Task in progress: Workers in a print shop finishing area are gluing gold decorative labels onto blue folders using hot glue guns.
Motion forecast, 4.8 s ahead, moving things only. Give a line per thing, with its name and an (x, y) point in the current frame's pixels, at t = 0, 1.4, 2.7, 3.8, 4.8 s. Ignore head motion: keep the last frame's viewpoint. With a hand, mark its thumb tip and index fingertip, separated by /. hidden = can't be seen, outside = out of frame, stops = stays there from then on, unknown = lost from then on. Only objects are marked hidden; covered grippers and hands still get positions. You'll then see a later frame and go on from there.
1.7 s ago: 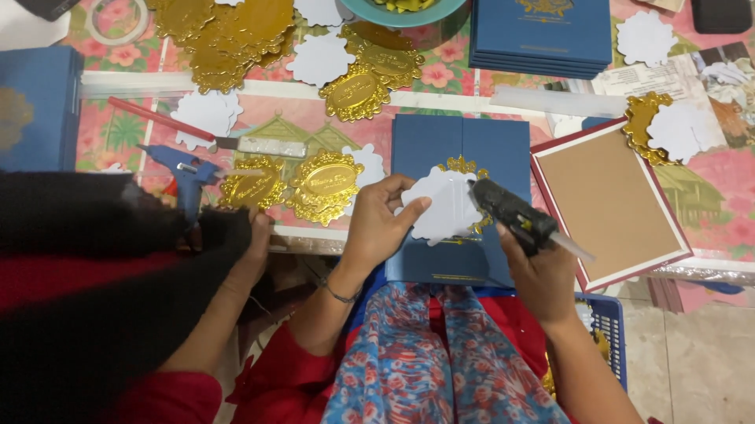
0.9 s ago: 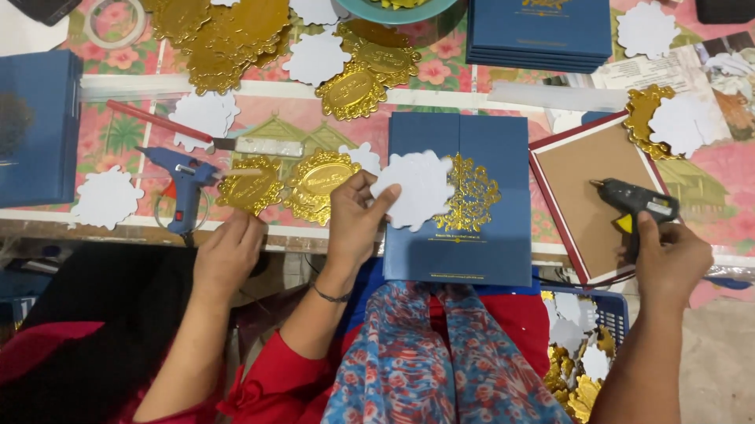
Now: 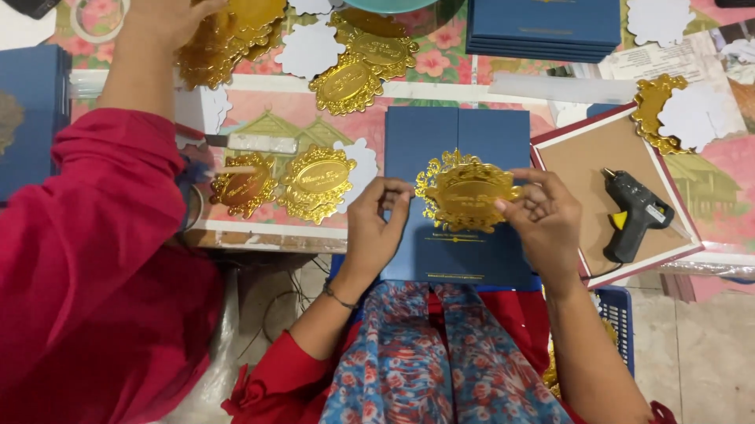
gold ornate label with white back: (472, 196) (456, 193) (454, 194) (460, 193) hidden
blue folder with gold crest: (545, 11) (545, 11) (545, 11) outside (460, 196)
left hand: (404, 193)/(410, 189) (430, 207)/(419, 183) (421, 197)/(417, 187) (477, 260)/(468, 183) (322, 78)/(283, 45)
right hand: (500, 204)/(517, 172) (481, 197)/(495, 172) (483, 200)/(484, 183) (598, 13)/(636, 14) (539, 271)/(545, 235)

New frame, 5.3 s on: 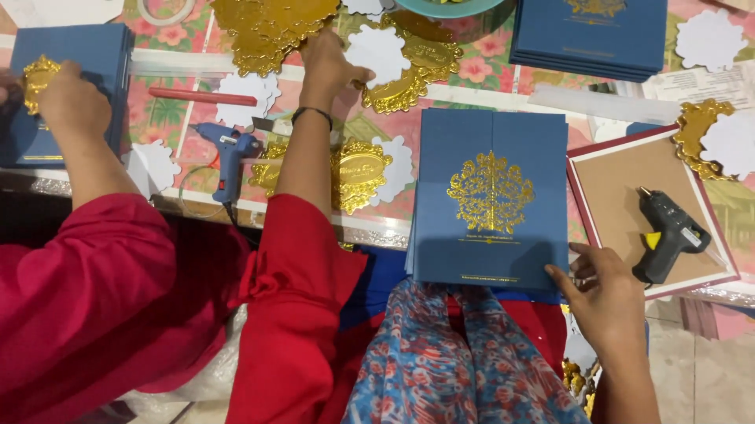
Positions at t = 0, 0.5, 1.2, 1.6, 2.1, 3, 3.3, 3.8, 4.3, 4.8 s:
black hot glue gun: (672, 228) (672, 228) (672, 228) (672, 228) (671, 232) (583, 257) (559, 232) (563, 226) (561, 228) (578, 258)
gold ornate label with white back: (309, 29) (469, 177) (515, 203) (501, 200) (494, 225) (490, 207) (486, 209) (483, 209) (481, 207) (468, 199)
left hand: (378, 73)/(342, 51) (432, 169)/(437, 157) (453, 204)/(462, 194) (496, 220)/(499, 187) (450, 215)/(462, 224) (476, 214)/(473, 204) (465, 222)/(464, 215) (464, 220)/(462, 210) (469, 213)/(467, 206) (455, 203)/(453, 195)
right hand: (552, 271)/(570, 251) (568, 257)/(556, 243) (541, 222)/(547, 219) (487, 250)/(498, 238) (640, 256)/(680, 263) (553, 261)/(552, 307) (527, 236)/(546, 252) (534, 235)/(561, 228) (532, 232)/(554, 246) (551, 260)/(569, 268)

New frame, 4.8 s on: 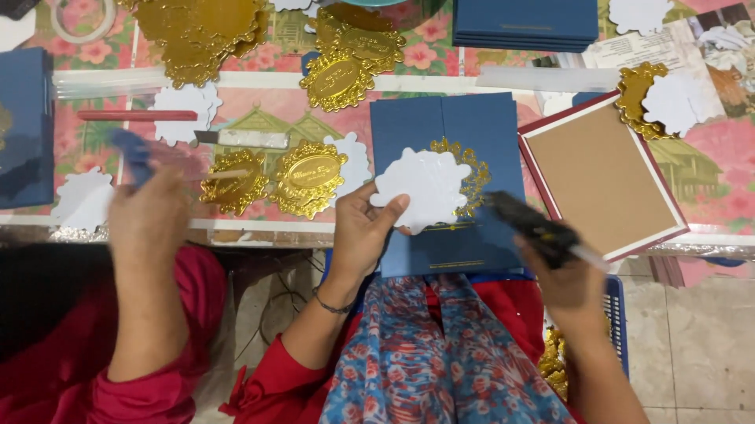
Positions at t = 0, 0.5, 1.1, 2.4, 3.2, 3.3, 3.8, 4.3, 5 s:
black hot glue gun: (538, 232) (634, 187) (622, 175) stops
gold ornate label with white back: (421, 188) (413, 174) (498, 164) (458, 178) (456, 180) (457, 180) (453, 179) stops
left hand: (408, 194)/(406, 187) (397, 191)/(396, 198) (409, 194)/(405, 164) (431, 196)/(422, 161) (430, 195)/(420, 165) stops
right hand: (513, 238)/(532, 243) (644, 194)/(668, 200) (524, 179)/(539, 184) (482, 190)/(494, 156) (481, 188)/(494, 155) (480, 189)/(493, 156) (481, 189)/(487, 165) (481, 187)/(483, 166) (478, 188)/(479, 168)

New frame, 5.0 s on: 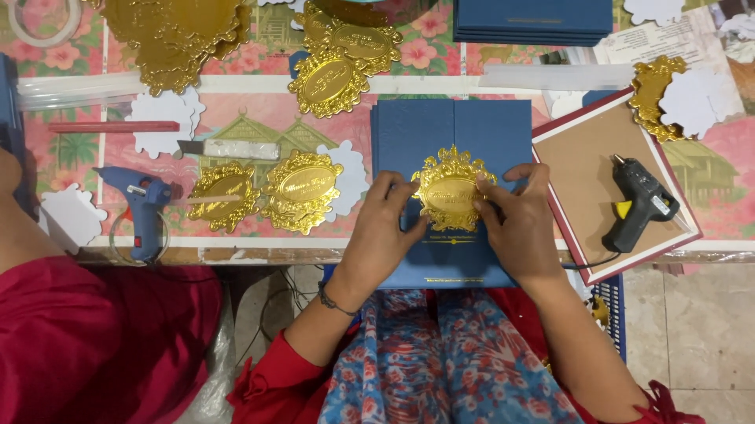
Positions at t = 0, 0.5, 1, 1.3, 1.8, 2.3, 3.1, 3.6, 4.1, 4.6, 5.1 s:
bunch of gold labels: (184, 33) (184, 33) (184, 33) (184, 33) (184, 33) (184, 33) (210, 27) (236, 33) (270, 120) (291, 150) (290, 142)
blue folder with gold crest: (534, 9) (534, 9) outside outside (515, 150) (457, 194) (456, 194) (459, 194) (457, 193) (458, 196) (462, 190)
left hand: (426, 216)/(418, 184) (485, 250)/(467, 169) (485, 246)/(465, 169) (484, 246)/(463, 168) (345, 144)/(353, 120) (343, 156)/(341, 162) (252, 52)/(184, 6) (250, 33)/(196, 8) (268, 105)/(266, 58) (327, 169)/(266, 117) (313, 164)/(268, 112)
right hand: (481, 201)/(482, 180) (546, 55)/(587, 23) (572, 7)/outside outside (592, 252)/(600, 225) (529, 261)/(555, 286) (550, 225)/(544, 252) (547, 222)/(545, 251) (547, 222)/(541, 248) (549, 224)/(543, 251) (649, 231)/(665, 239)

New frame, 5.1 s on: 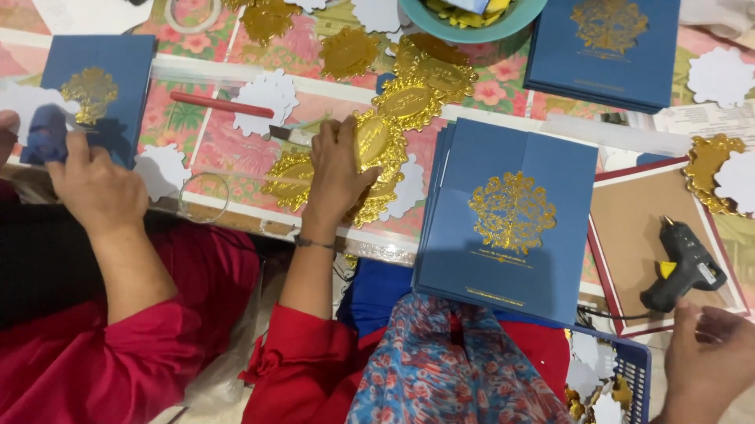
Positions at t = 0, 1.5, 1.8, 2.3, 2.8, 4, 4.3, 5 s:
black hot glue gun: (690, 259) (590, 259) (562, 288) (565, 269) (573, 269) (689, 251) stops
gold ornate label with white back: hidden (505, 230) (494, 218) (492, 218) (491, 218) (527, 203) (533, 213) (516, 217)
left hand: (380, 170)/(355, 118) (481, 240)/(477, 239) (469, 226)/(466, 228) (472, 225)/(451, 238) (472, 225)/(454, 236) (534, 249)/(546, 241) (463, 210)/(469, 206) (486, 228)/(486, 194)
right hand: (689, 301)/(705, 313) (553, 261)/(560, 293) (532, 298)/(548, 310) (547, 280)/(555, 283) (554, 281)/(560, 282) (534, 243)/(538, 241) (562, 233)/(581, 207) (542, 232)/(555, 200)

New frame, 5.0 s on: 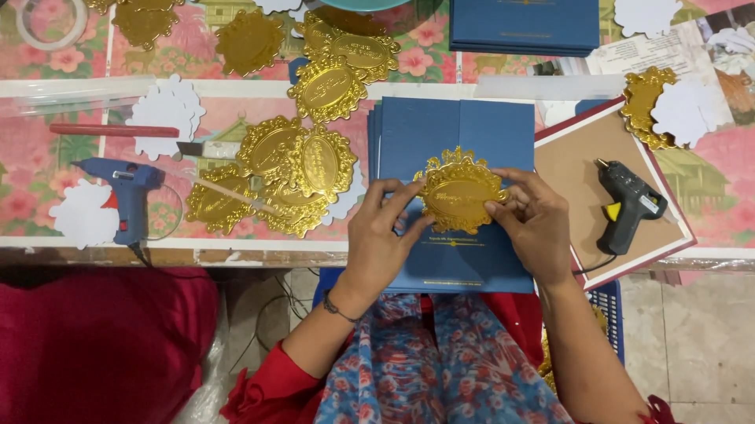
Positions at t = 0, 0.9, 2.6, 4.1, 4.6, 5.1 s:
black hot glue gun: (630, 199) (630, 199) (630, 199) (623, 195) (666, 216) (618, 299)
gold ornate label with white back: (460, 196) (454, 194) (440, 194) hidden hidden hidden
gold ornate label with white back: (323, 161) (323, 161) (323, 161) (314, 149) (319, 162) (444, 194)
blue folder with gold crest: (525, 11) (525, 11) (569, 92) (449, 199) stops
left hand: (430, 216)/(422, 181) (427, 217)/(418, 185) (350, 180)/(345, 155) (330, 184)/(305, 126) (290, 189)/(294, 164) (426, 220)/(423, 228)
right hand: (489, 205)/(496, 170) (479, 200)/(473, 190) (649, 203)/(654, 201) (600, 215)/(629, 225) (624, 233)/(642, 215) (569, 272)/(565, 265)

